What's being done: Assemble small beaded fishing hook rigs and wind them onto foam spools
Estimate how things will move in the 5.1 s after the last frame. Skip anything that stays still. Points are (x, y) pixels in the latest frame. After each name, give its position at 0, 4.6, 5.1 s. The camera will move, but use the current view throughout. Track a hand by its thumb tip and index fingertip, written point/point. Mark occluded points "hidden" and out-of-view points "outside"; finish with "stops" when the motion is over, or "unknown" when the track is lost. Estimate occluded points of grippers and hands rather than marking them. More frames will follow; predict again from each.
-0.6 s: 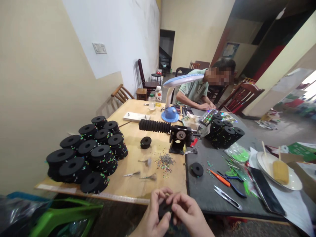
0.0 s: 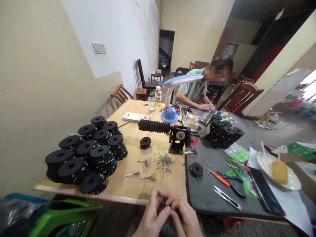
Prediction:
black foam spool: (197, 169) (205, 168) (204, 178)
left hand: (167, 206)/(165, 201) (196, 181)/(195, 166) (194, 190)/(193, 171)

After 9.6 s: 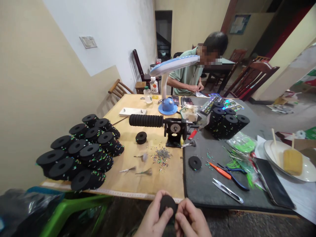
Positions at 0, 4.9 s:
black foam spool: (168, 208) (209, 189)
left hand: (170, 208)/(171, 199) (168, 197)/(165, 200)

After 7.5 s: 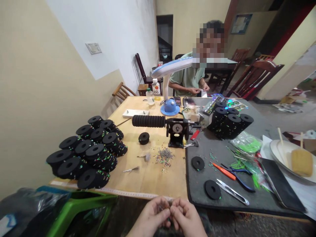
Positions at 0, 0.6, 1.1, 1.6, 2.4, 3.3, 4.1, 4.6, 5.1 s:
dark bundle of fishing hooks: (169, 210) (164, 216) (166, 220) (167, 221) (170, 217) hidden hidden hidden hidden
left hand: (171, 210)/(167, 210) (169, 211)/(165, 216) (169, 212)/(166, 216) (167, 213)/(166, 219) (169, 215)/(167, 220) (175, 218)/(170, 217) (174, 219)/(171, 220) (170, 212)/(172, 210) (163, 190)/(165, 197)
right hand: (172, 204)/(173, 212) (169, 217)/(172, 226) (169, 221)/(171, 229) (171, 214)/(172, 226) (174, 209)/(174, 214) (177, 205)/(178, 213) (178, 205)/(178, 213) (172, 213)/(174, 218) (174, 212)/(181, 218)

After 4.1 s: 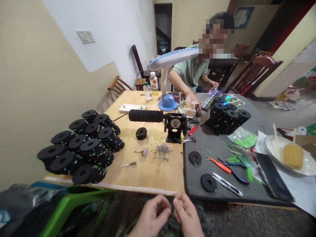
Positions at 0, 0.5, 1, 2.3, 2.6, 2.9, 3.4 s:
left hand: (171, 210)/(168, 211) (168, 204)/(169, 202) (160, 184)/(163, 190) (165, 191)/(163, 198) (166, 195)/(164, 203) (164, 197)/(164, 206) (156, 183)/(156, 188)
right hand: (175, 198)/(175, 205) (169, 205)/(171, 210) (171, 204)/(178, 209) unknown

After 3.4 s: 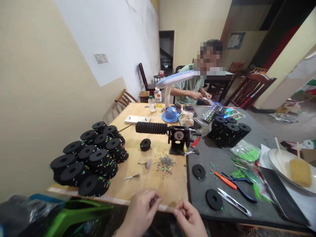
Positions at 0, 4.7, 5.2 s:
left hand: (159, 198)/(160, 204) (130, 205)/(137, 202) (130, 178)/(137, 180)

